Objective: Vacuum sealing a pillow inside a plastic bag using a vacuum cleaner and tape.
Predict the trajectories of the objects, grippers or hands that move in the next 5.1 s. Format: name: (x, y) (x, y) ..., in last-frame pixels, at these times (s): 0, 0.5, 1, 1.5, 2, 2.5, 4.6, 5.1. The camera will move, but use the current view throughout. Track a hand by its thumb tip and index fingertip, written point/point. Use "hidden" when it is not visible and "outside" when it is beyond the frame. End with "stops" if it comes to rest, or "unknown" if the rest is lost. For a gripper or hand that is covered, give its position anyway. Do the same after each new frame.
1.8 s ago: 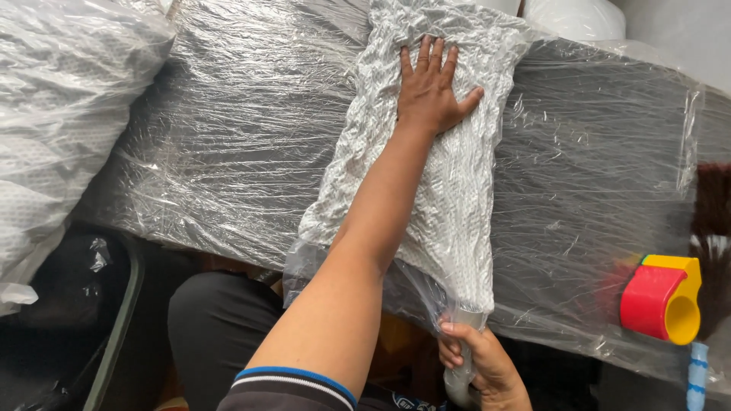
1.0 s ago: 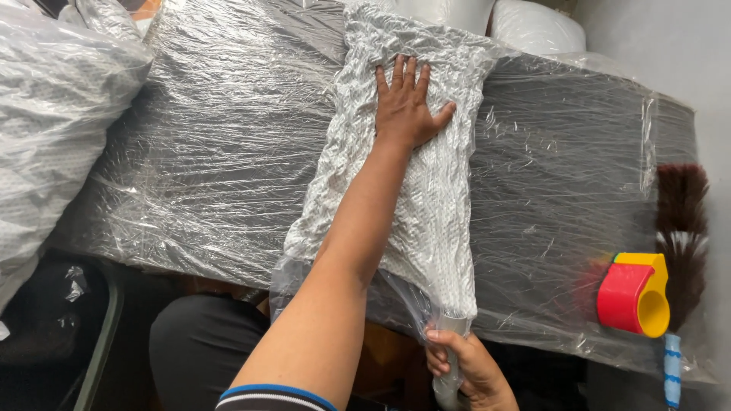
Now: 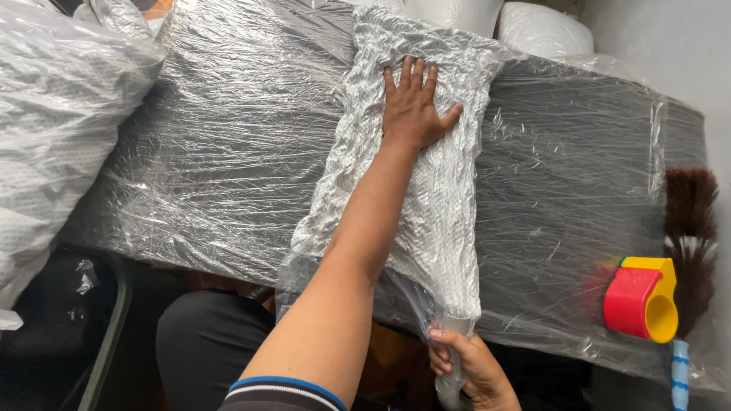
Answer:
left hand: (460, 104)/(433, 67) (458, 105)/(430, 68) (458, 105)/(431, 69) (459, 106)/(431, 70) (458, 106)/(428, 70) (456, 105)/(428, 69) (482, 108)/(453, 95) (412, 151)/(394, 108)

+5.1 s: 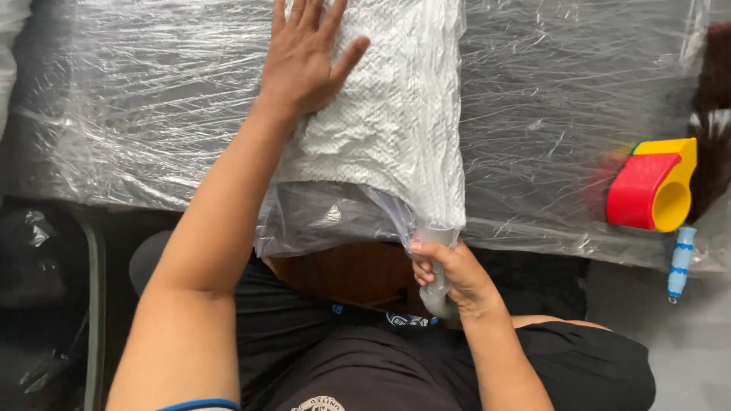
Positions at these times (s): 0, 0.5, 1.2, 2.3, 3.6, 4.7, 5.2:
white pillow in clear plastic bag: (371, 63) (352, 73) (357, 62) (358, 64) (359, 68) (369, 70) (384, 68)
gray vacuum hose with nozzle: (436, 269) (429, 276) (426, 273) (422, 274) (420, 283) (432, 285) (438, 283)
right hand: (418, 248)/(416, 251) (413, 248)/(413, 253) (406, 244)/(405, 247) (403, 247)/(408, 256) (396, 254)/(405, 263) (405, 256)/(416, 269) (418, 266)/(419, 268)

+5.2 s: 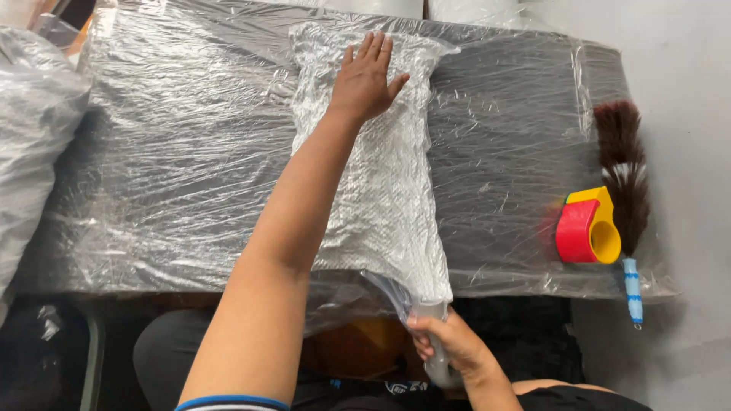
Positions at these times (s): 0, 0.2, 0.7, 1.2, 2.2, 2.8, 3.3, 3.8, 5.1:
white pillow in clear plastic bag: (365, 160) (364, 160) (366, 163) (363, 147) (356, 176) (352, 180) (353, 174) (353, 173) (353, 184)
gray vacuum hose with nozzle: (433, 340) (427, 339) (427, 337) (431, 338) (429, 347) stops
left hand: (406, 76)/(384, 38) (417, 72)/(387, 49) (394, 41)/(379, 35) (360, 62)/(349, 27) (415, 185)/(391, 144) (407, 184)/(389, 148) (407, 181)/(389, 147) (407, 179)/(389, 146) (333, 186)/(328, 171)
right hand: (413, 325)/(414, 328) (411, 343)/(411, 323) (412, 345)/(413, 307) (410, 331)/(409, 329) (407, 332)/(411, 337) stops

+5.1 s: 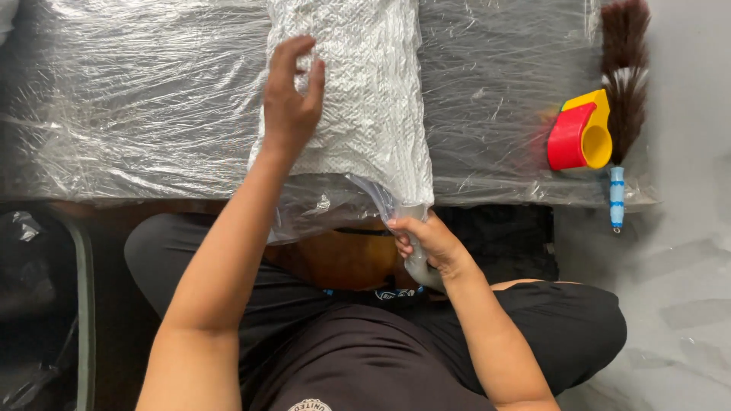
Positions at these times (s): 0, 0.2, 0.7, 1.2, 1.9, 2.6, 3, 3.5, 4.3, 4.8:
white pillow in clear plastic bag: (345, 74) (350, 78) (344, 71) (339, 68) (342, 71) (346, 63) (347, 63) (347, 62) stops
gray vacuum hose with nozzle: (413, 242) (425, 249) (412, 274) (402, 292) (388, 293) (395, 282) (394, 276) (393, 278) (392, 284) (395, 290)
left hand: (324, 68)/(319, 51) (372, 209)/(376, 215) (426, 273)/(423, 259) (416, 246)/(411, 249) (412, 242)/(405, 235) (414, 243)/(411, 240) (416, 244)/(414, 249) (412, 239)/(414, 242) (421, 246)/(411, 245) (426, 265)/(409, 248)
right hand: (394, 223)/(397, 228) (392, 220)/(403, 229) (389, 222)/(400, 232) (383, 219)/(397, 235) (376, 224)/(386, 238) (403, 217)/(389, 226) (422, 189)/(408, 219) (403, 201)/(411, 219) (397, 199)/(406, 214) (395, 196)/(403, 213)

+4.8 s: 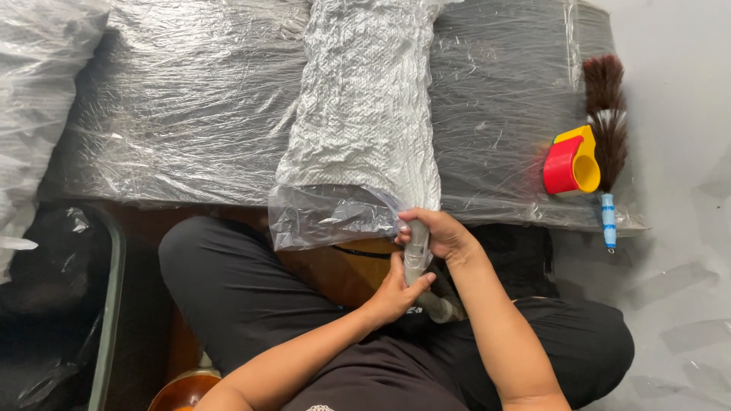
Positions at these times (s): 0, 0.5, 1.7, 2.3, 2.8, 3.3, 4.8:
white pillow in clear plastic bag: (363, 91) (366, 88) (376, 83) (383, 83) (382, 75) (469, 74) (364, 179)
gray vacuum hose with nozzle: (417, 253) (418, 256) (408, 230) (445, 236) stops
left hand: (433, 274)/(416, 261) (434, 283)/(416, 266) (381, 217)/(376, 222) (390, 222)/(372, 236) (351, 96)/(337, 106) (509, 107)/(481, 46) outside
right hand: (405, 209)/(412, 225) (402, 199)/(414, 213) (441, 200)/(454, 214) (449, 199)/(457, 215) (449, 199)/(471, 184) (390, 191)/(397, 201) (374, 211)/(386, 207)

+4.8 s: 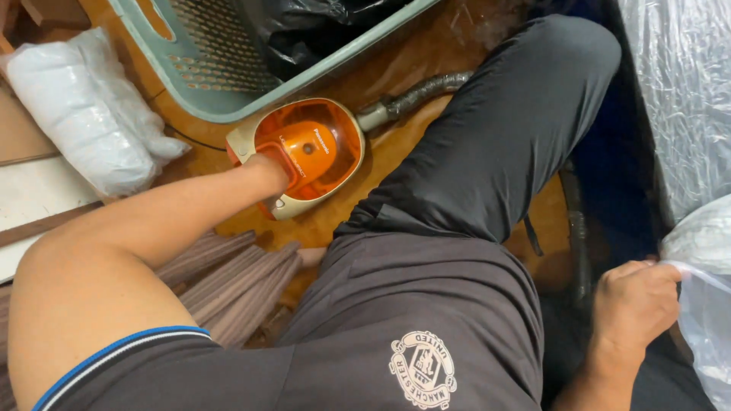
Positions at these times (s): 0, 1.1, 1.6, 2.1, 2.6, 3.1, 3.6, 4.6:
white pillow in clear plastic bag: (706, 237) outside outside outside outside outside outside outside
right hand: (653, 261)/(669, 275) (614, 280)/(638, 283) (603, 279)/(628, 278) (677, 318)/(686, 320) outside/(729, 337) (651, 321)/(642, 332) (634, 311)/(638, 319) (648, 323)/(636, 330)

